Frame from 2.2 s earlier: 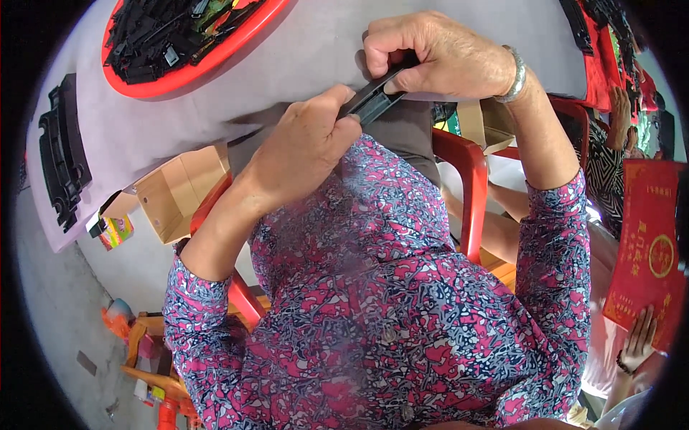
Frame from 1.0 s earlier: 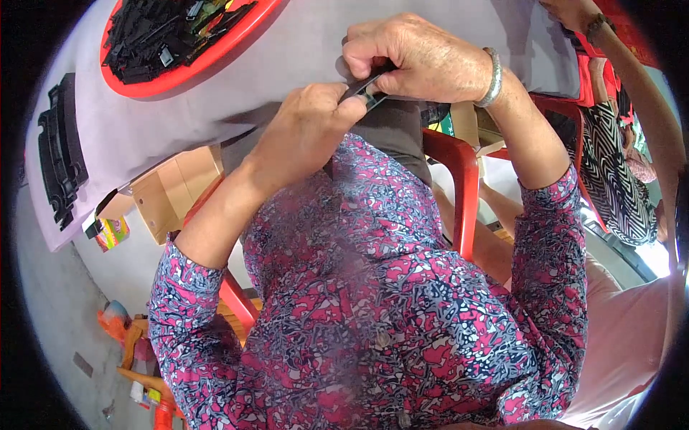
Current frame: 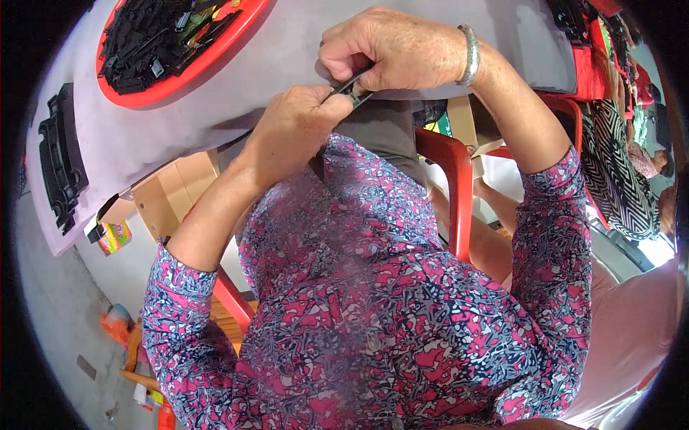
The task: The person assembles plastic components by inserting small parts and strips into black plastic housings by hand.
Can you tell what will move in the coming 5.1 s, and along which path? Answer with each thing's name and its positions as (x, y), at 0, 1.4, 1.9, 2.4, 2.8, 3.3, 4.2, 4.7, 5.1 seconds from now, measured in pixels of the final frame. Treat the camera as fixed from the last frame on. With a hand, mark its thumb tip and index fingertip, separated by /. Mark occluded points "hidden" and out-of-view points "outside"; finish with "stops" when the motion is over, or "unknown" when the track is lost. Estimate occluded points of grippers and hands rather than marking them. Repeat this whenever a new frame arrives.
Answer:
long black plastic housing: (348, 91) (328, 105) (321, 106) (316, 109) (305, 111) (308, 111) (310, 123) (313, 89) (316, 84)
left hand: (343, 99)/(327, 127) (322, 108)/(320, 124) (310, 115)/(315, 126) (309, 116)/(299, 138) (300, 125)/(302, 136) (299, 116)/(300, 126) (302, 128)/(311, 115) (306, 95)/(312, 87) (311, 87)/(304, 89)
right hand: (362, 84)/(363, 69) (356, 76)/(352, 64) (357, 81)/(341, 77) (342, 95)/(332, 82) (328, 96)/(323, 86) (320, 107)/(320, 85) (328, 118)/(323, 105) (324, 84)/(320, 68) (328, 81)/(325, 62)

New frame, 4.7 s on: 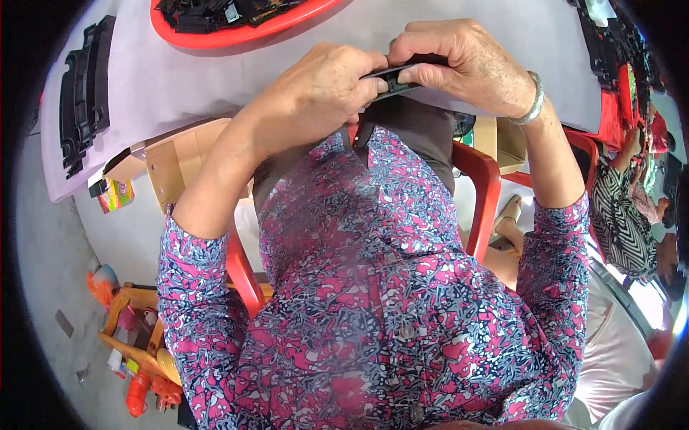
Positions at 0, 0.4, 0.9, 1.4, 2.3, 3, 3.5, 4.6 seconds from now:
left hand: (381, 86)/(383, 80) (387, 80)/(375, 80) (367, 85)/(370, 84) (370, 86)/(373, 85) (383, 85)/(379, 89) (377, 92)/(382, 88) (387, 87)/(388, 82) (382, 90)/(380, 94)
right hand: (401, 80)/(401, 64) (404, 79)/(404, 60) (397, 79)/(399, 64) (398, 77)/(403, 64) (396, 86)/(410, 71) (402, 83)/(415, 65) (398, 81)/(416, 71) (437, 79)/(424, 58)

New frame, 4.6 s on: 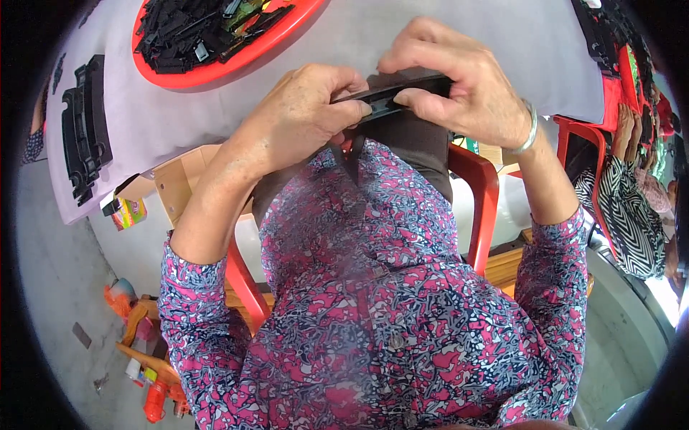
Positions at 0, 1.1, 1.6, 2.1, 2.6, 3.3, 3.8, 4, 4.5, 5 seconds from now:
long black plastic housing: (377, 102) (378, 103) (394, 100) (388, 100) (387, 99) (384, 99) (383, 96) (381, 95) (378, 101) (381, 104)
left hand: (361, 108)/(362, 110) (356, 107)/(359, 111) (358, 108)/(362, 113) (362, 112)/(356, 123) (367, 107)/(364, 118) (356, 108)/(355, 118) (356, 100)/(356, 109) (363, 103)/(365, 112) (355, 107)/(348, 114) (348, 109)/(343, 115)
right hand: (414, 90)/(396, 70) (407, 121)/(408, 114) (445, 87)/(441, 69) (424, 92)/(435, 84) (422, 92)/(436, 82) (430, 87)/(418, 73) (422, 86)/(417, 70) (422, 91)/(419, 77) (418, 92)/(420, 79) (425, 94)/(417, 76)

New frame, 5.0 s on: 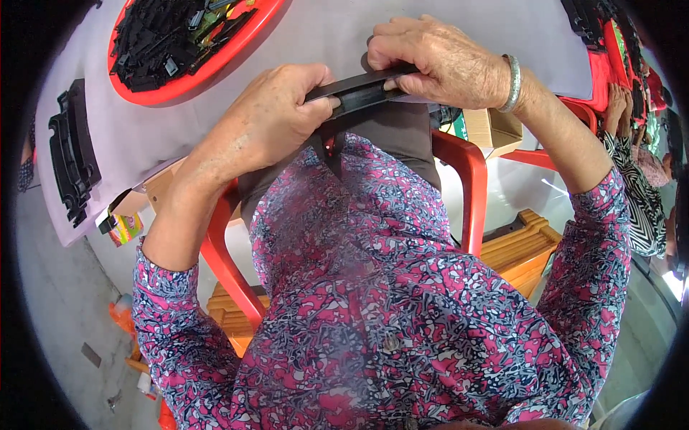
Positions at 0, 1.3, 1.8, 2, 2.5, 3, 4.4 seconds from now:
long black plastic housing: (352, 94) hidden (52, 180) stops
long black plastic housing: hidden hidden hidden hidden outside hidden (165, 99)
left hand: (321, 102)/(316, 110) (54, 206)/(49, 200) (71, 170)/(69, 167) (67, 174)/(68, 172) (71, 161)/(57, 151) (206, 118)/(220, 98) (158, 105)/(205, 72)
right hand: (399, 79)/(388, 62) (387, 14)/(391, 21) (409, 32)/(411, 38) (403, 30)/(407, 34) outside outside outside

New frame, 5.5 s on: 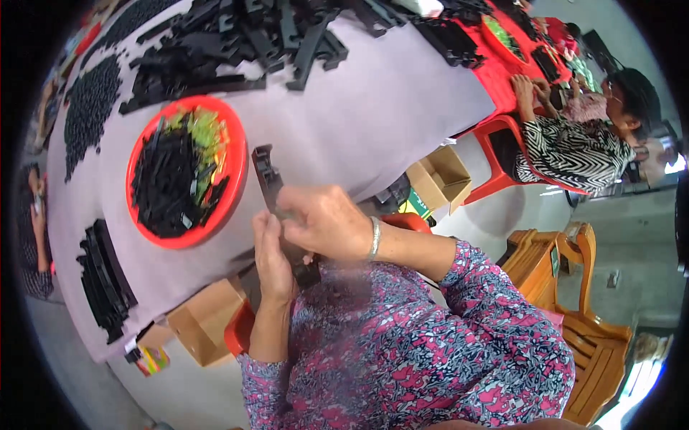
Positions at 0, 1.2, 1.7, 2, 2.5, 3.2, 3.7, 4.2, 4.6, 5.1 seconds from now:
long black plastic housing: (282, 215) (287, 209) (293, 208) (294, 207) (294, 207) (294, 209) (289, 214) stops
left hand: (267, 217)/(284, 208) (277, 202)/(292, 192) (282, 201)/(292, 189) (288, 202)/(292, 188) (300, 209)/(299, 189) (293, 204)/(292, 192) (294, 215)/(294, 201) (297, 223)/(292, 205) (302, 226)/(290, 208) (292, 223)/(283, 208)
right hand: (288, 223)/(288, 209) (301, 223)/(308, 205) (308, 216)/(309, 206) (312, 215)/(312, 208) (310, 221)/(306, 209) (300, 208)/(302, 191) (305, 234)/(294, 200) (299, 202)/(300, 177) (297, 206)/(298, 187) (291, 202)/(297, 182)

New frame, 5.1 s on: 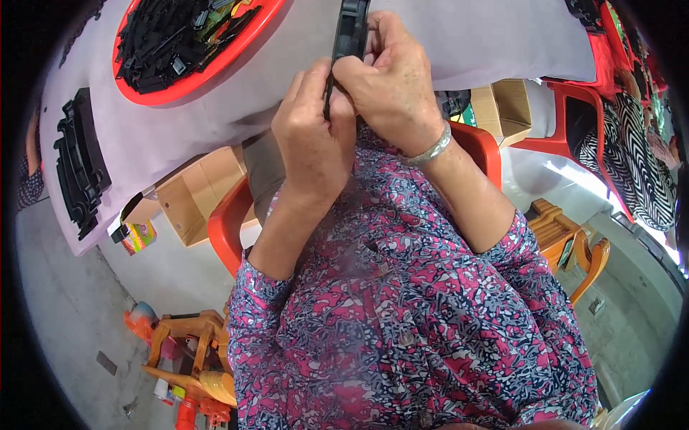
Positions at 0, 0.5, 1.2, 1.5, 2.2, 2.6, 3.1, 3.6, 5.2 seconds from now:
long black plastic housing: (342, 70) (342, 78) (343, 76) (336, 92) (340, 91) (328, 84) (334, 79) (313, 84) (314, 78)
left hand: (338, 88)/(331, 66) (340, 98)/(330, 61) (338, 93)/(323, 44) (334, 127)/(333, 56) (338, 120)/(336, 49) (334, 123)/(327, 52) (331, 119)/(326, 46) (315, 121)/(320, 56) (337, 109)/(312, 71)
right hand: (344, 61)/(358, 39) (342, 84)/(343, 56) (339, 74)/(345, 63) (335, 84)/(331, 63) (340, 85)/(346, 58) (337, 79)/(337, 63) (337, 68)/(341, 61) (326, 73)/(318, 52) (318, 76)/(338, 75)

